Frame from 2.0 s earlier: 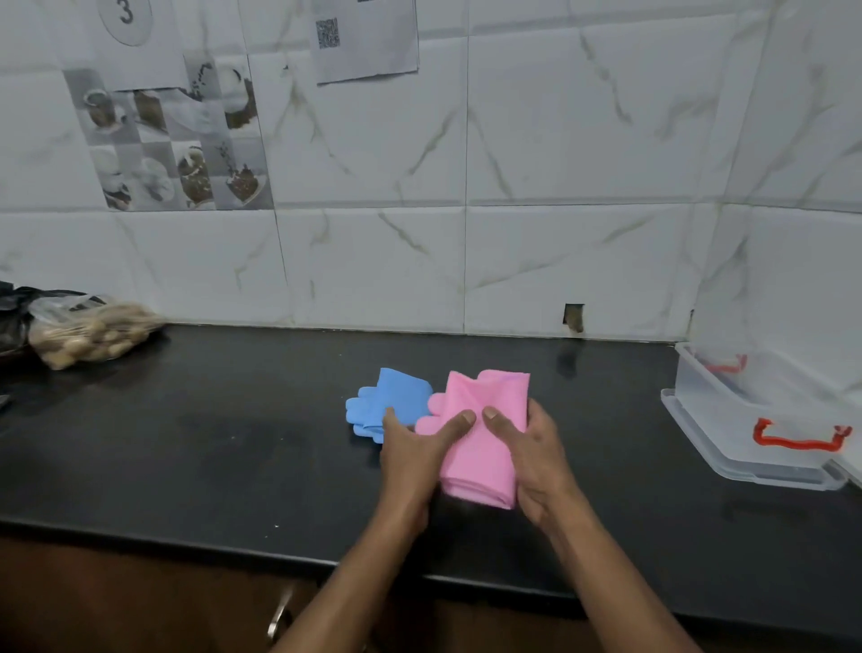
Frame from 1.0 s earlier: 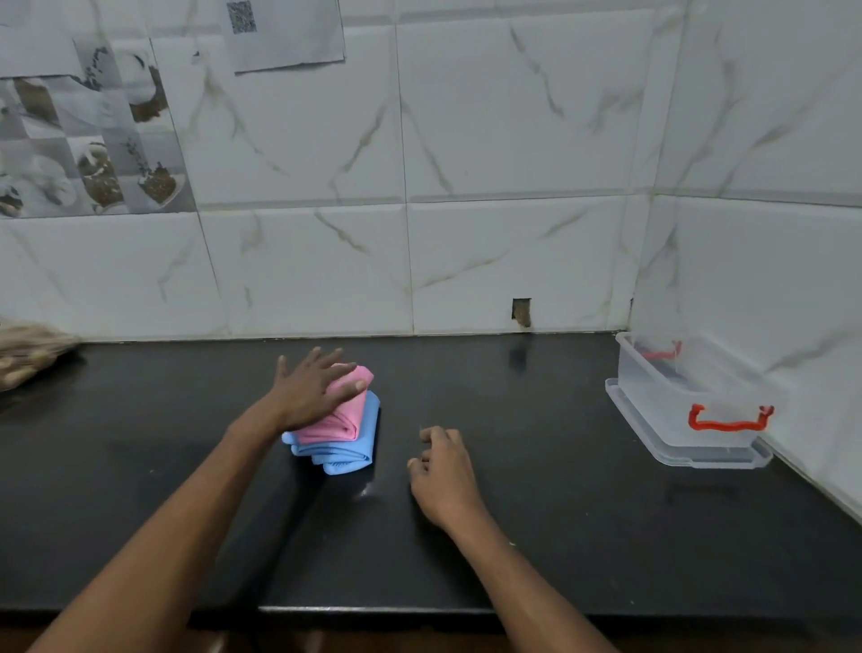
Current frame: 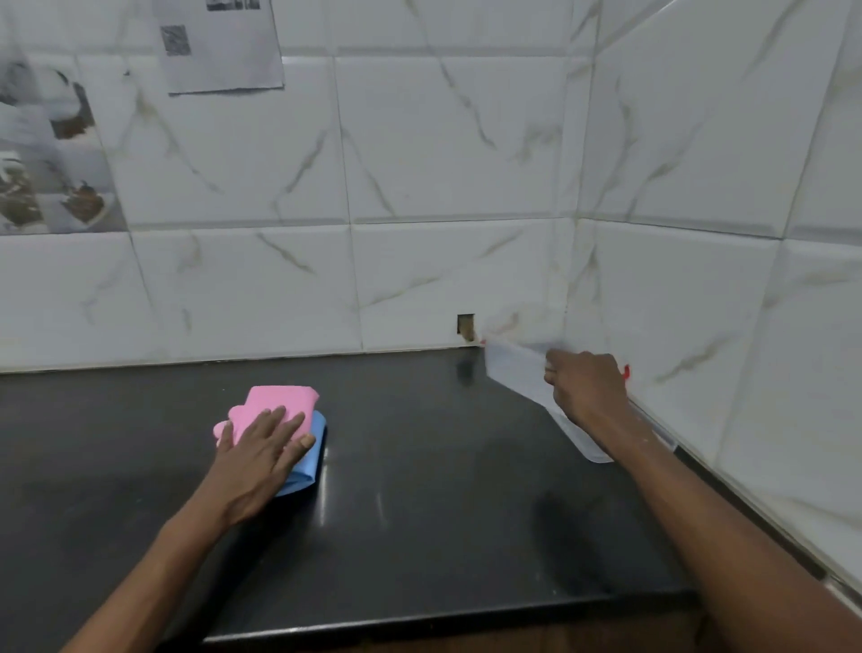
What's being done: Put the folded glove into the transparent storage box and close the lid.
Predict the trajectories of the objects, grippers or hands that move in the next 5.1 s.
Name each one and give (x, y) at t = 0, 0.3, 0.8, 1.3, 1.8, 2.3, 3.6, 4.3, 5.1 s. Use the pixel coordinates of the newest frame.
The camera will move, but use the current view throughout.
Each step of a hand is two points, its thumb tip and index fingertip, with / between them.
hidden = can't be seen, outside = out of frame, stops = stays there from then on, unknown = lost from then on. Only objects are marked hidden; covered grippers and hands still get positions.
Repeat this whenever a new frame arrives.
pink rubber gloves: (276, 411) (276, 411) (276, 411) (276, 411) (276, 411) (264, 417) (426, 369) (436, 468) (438, 467)
clear storage box with red latches: (552, 377) (464, 434) (446, 434) (441, 452) (444, 450) (436, 459) stops
left hand: (289, 444)/(300, 417) (297, 419)/(300, 415) (382, 414)/(377, 416) (380, 434)/(370, 425) (391, 395)/(387, 384) (321, 432)/(282, 420) (406, 359)/(407, 358) (413, 421)/(387, 375) (441, 450)/(445, 439)
right hand: (563, 375)/(556, 379) (497, 427)/(503, 436) (482, 433)/(481, 436) (460, 452)/(466, 447) (481, 395)/(493, 385) (487, 365)/(490, 394) (451, 340)/(452, 347) (470, 443)/(467, 442) (462, 432)/(460, 421)

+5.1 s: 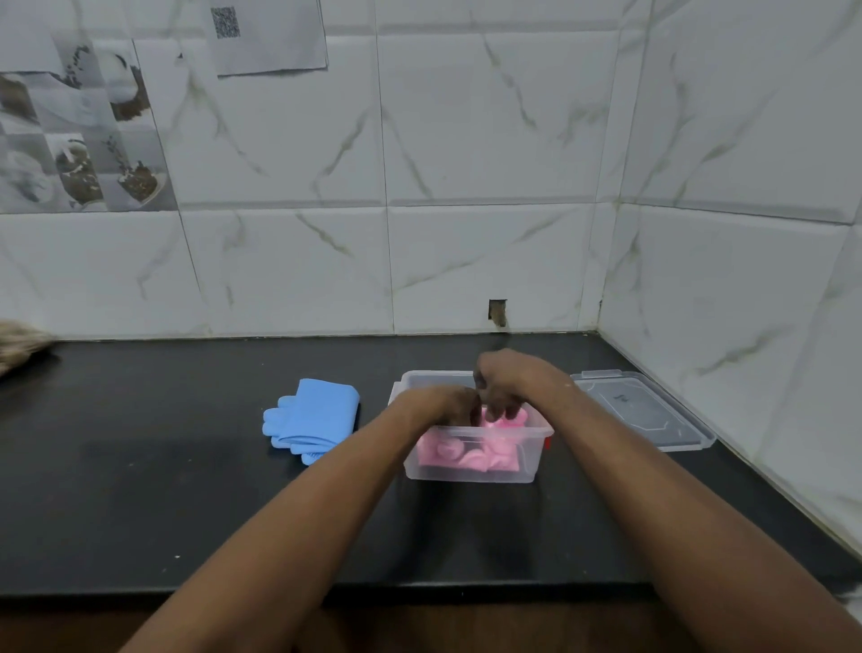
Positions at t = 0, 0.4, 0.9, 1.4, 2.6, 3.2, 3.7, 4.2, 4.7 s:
blue rubber gloves: (314, 419) (314, 419) (314, 419) (314, 419) (326, 421) (313, 420) (306, 397) (416, 313) (494, 345)
left hand: (473, 430)/(477, 420) (442, 433)/(445, 428) (443, 439)/(447, 429) (429, 386)/(434, 387) (341, 419)/(282, 376) (374, 429)/(333, 419) (314, 404)/(325, 408) (396, 300)/(391, 298) (463, 348)/(455, 324)
right hand: (495, 413)/(493, 403) (495, 430)/(491, 419) (493, 429)/(492, 425) (494, 432)/(489, 415) (495, 430)/(474, 430) (495, 430)/(474, 430) (492, 437)/(476, 428) (428, 323)/(462, 253) (485, 319)/(507, 287)

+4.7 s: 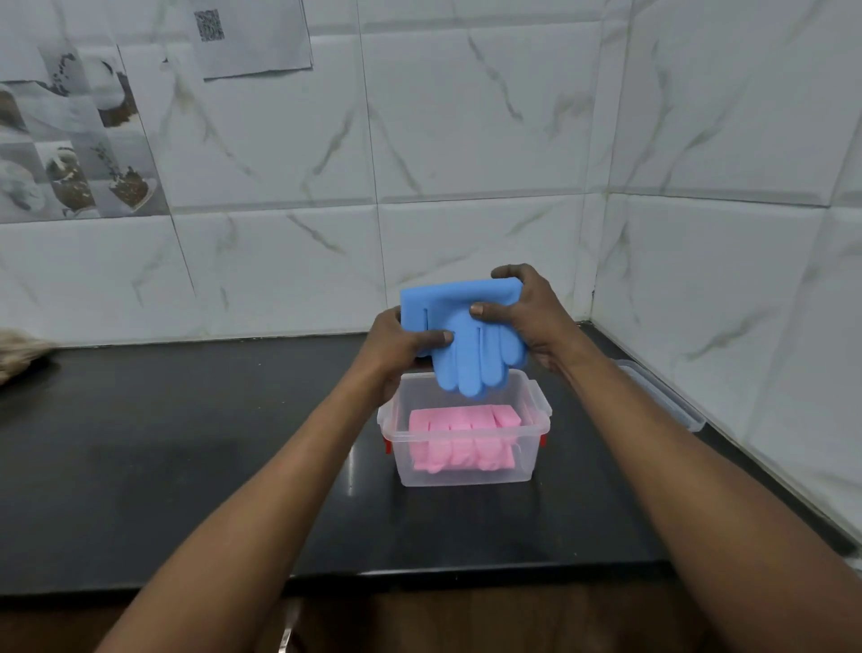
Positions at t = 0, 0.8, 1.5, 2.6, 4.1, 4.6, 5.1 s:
blue rubber gloves: (465, 334) (464, 410) (464, 423) (459, 422) (463, 415) stops
clear plastic lid: (663, 396) (663, 396) (663, 396) (663, 396) (467, 313) (466, 349) (462, 389)
left hand: (451, 341)/(444, 318) (432, 408)/(419, 372) (472, 420)/(454, 406) (428, 428)/(444, 388) (396, 288)/(394, 266) (401, 337)/(379, 348) (380, 372)/(382, 371)
right hand: (472, 311)/(494, 280) (478, 402)/(503, 358) (451, 399)/(473, 397) (490, 431)/(469, 394) (548, 267)/(542, 274) (535, 331)/(550, 354) (540, 368)/(537, 379)

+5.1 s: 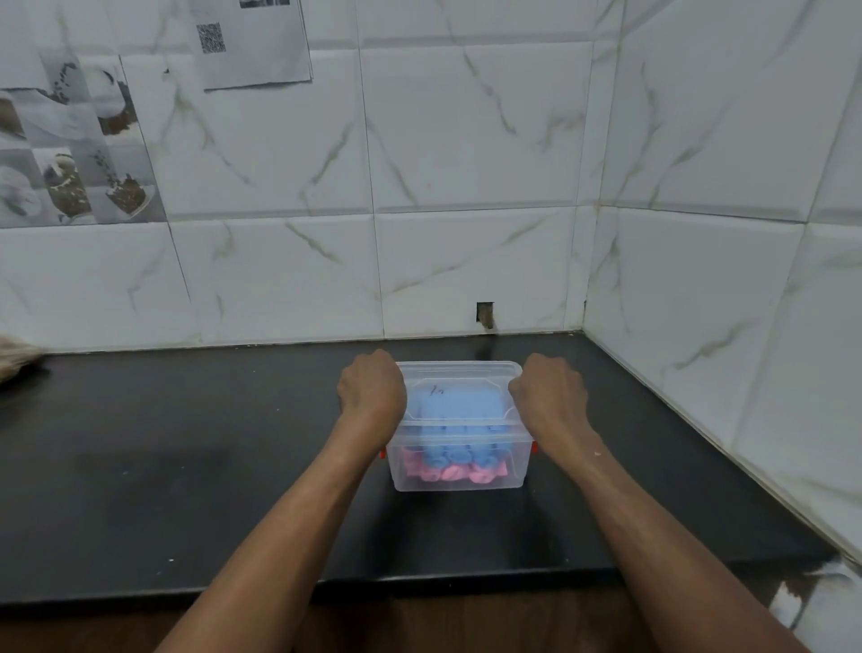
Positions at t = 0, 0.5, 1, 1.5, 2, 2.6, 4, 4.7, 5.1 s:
left hand: (376, 379)/(378, 378) (381, 385)/(384, 392) (386, 388)/(397, 371) (459, 390)/(440, 368) (503, 420)/(483, 374) (505, 424)/(474, 369) (384, 409)/(386, 401) (376, 406)/(395, 390) (422, 455)/(396, 398)
right hand: (533, 376)/(530, 387) (527, 387)/(526, 393) (523, 390)/(514, 377) (524, 393)/(510, 416) (513, 391)/(506, 424) (523, 391)/(531, 415) (497, 394)/(480, 345) (443, 411)/(449, 376) (485, 443)/(498, 395)

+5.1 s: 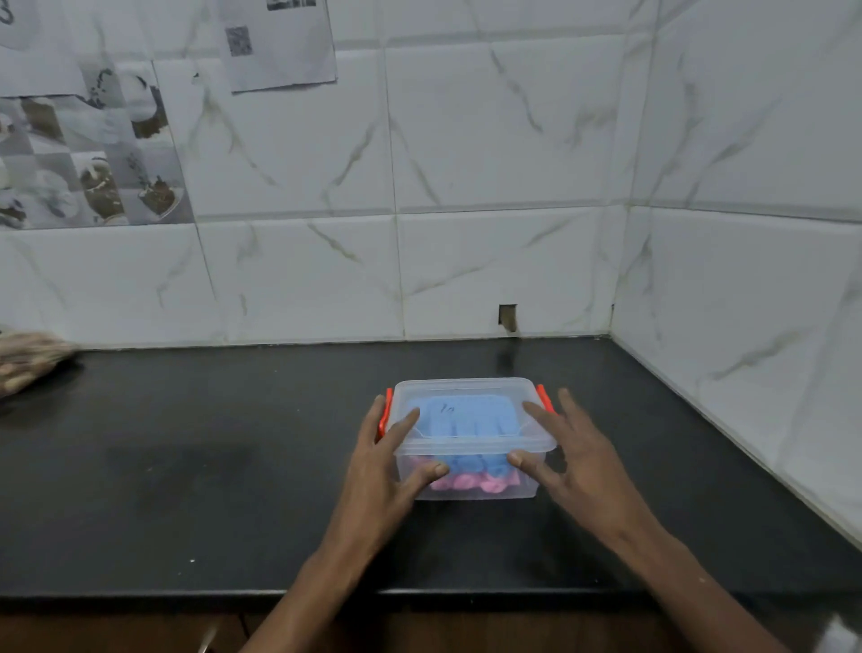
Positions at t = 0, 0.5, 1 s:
pink rubber gloves: (467, 481) (463, 426) (453, 367)
blue rubber gloves: (466, 428) (462, 385) (453, 340)
clear storage box with red latches: (467, 447) (463, 400) (453, 348)
clear plastic lid: (469, 413) (463, 372) (453, 329)
left hand: (444, 464)/(417, 404) (425, 410)/(422, 379) (422, 356)/(423, 330)
right hand: (510, 454)/(523, 403) (505, 402)/(507, 376) (487, 347)/(485, 329)

